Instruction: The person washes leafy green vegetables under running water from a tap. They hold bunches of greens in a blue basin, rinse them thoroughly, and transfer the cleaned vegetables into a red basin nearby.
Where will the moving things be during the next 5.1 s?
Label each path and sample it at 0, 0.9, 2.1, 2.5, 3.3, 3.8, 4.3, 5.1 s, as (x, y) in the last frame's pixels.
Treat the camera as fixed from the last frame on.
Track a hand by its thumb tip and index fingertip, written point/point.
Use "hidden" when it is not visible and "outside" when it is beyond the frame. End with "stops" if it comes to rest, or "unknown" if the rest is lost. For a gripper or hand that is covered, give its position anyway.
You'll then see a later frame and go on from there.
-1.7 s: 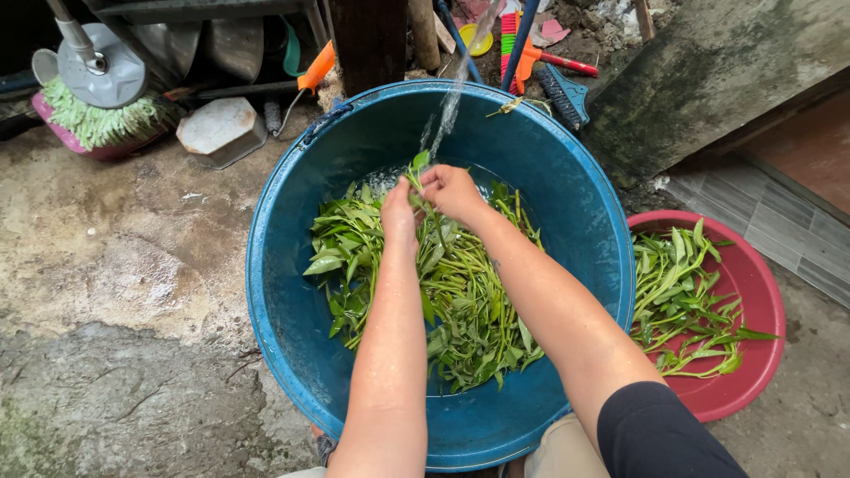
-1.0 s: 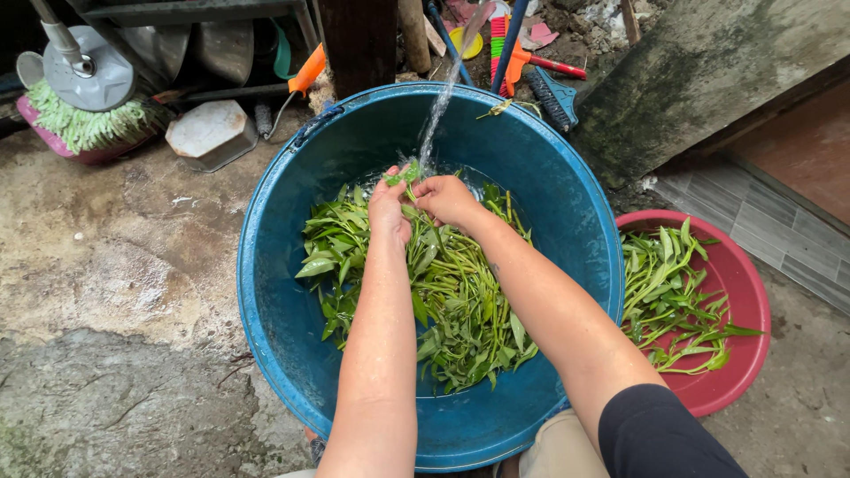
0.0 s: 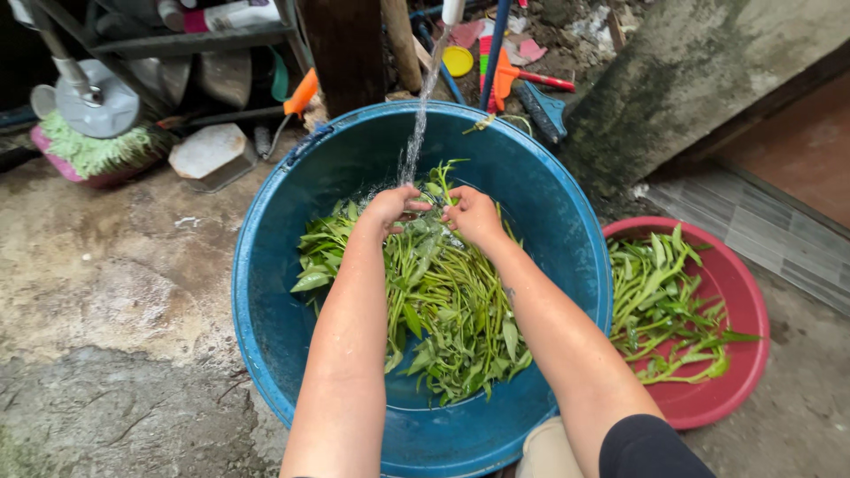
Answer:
leafy green sprig: (444, 189) (406, 204) (399, 201) (399, 208) (616, 184) (710, 337) hidden hidden
left hand: (408, 182)/(417, 194) (404, 191)/(408, 190) (402, 193)/(399, 178) (391, 192)/(397, 188) (558, 217)/(558, 217) (672, 327)/(672, 320) (652, 274)/(658, 273) (409, 256)/(409, 251)
right hand: (443, 207)/(445, 196) (410, 208)/(413, 195) (410, 215)/(407, 222) (408, 219)/(404, 226) (618, 179)/(617, 171) (728, 320)/(727, 316) (707, 288)/(704, 278) (435, 235)/(432, 234)

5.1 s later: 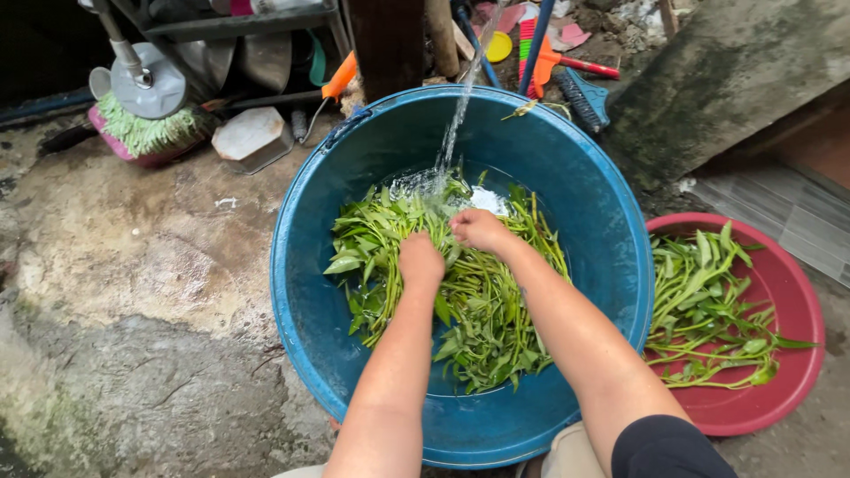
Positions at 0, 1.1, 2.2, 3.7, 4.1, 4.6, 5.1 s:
thin curved green stem with small leaves: hidden (412, 186) (394, 195) (383, 194) (384, 195) (386, 184) (383, 178)
left hand: (427, 249)/(427, 243) (421, 198)/(413, 185) (396, 191)/(398, 192) (394, 201)/(398, 201) (399, 203)/(402, 204) (398, 196)/(404, 193) (393, 187)/(397, 180)
right hand: (453, 228)/(450, 227) (435, 205)/(431, 208) (438, 209)/(432, 212) (417, 221)/(416, 225) (414, 225)/(417, 229) (421, 196)/(422, 186) (417, 206)/(420, 204)

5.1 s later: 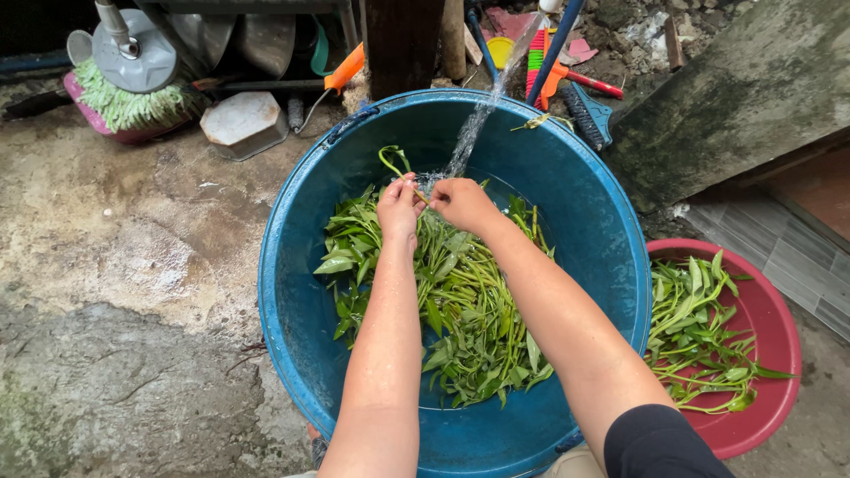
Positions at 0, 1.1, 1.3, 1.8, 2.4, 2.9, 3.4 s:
thin curved green stem with small leaves: (400, 173) (417, 178) (423, 191) stops
left hand: (408, 182)/(413, 175) (459, 208)/(454, 204) (476, 225)/(471, 219) (422, 196)/(435, 189) (415, 186)/(428, 184) stops
right hand: (434, 206)/(437, 204) (433, 186)/(440, 180) (430, 183)/(435, 180) (442, 183)/(444, 179) (439, 195)/(444, 192) (444, 183)/(446, 184) (447, 187)/(444, 181)

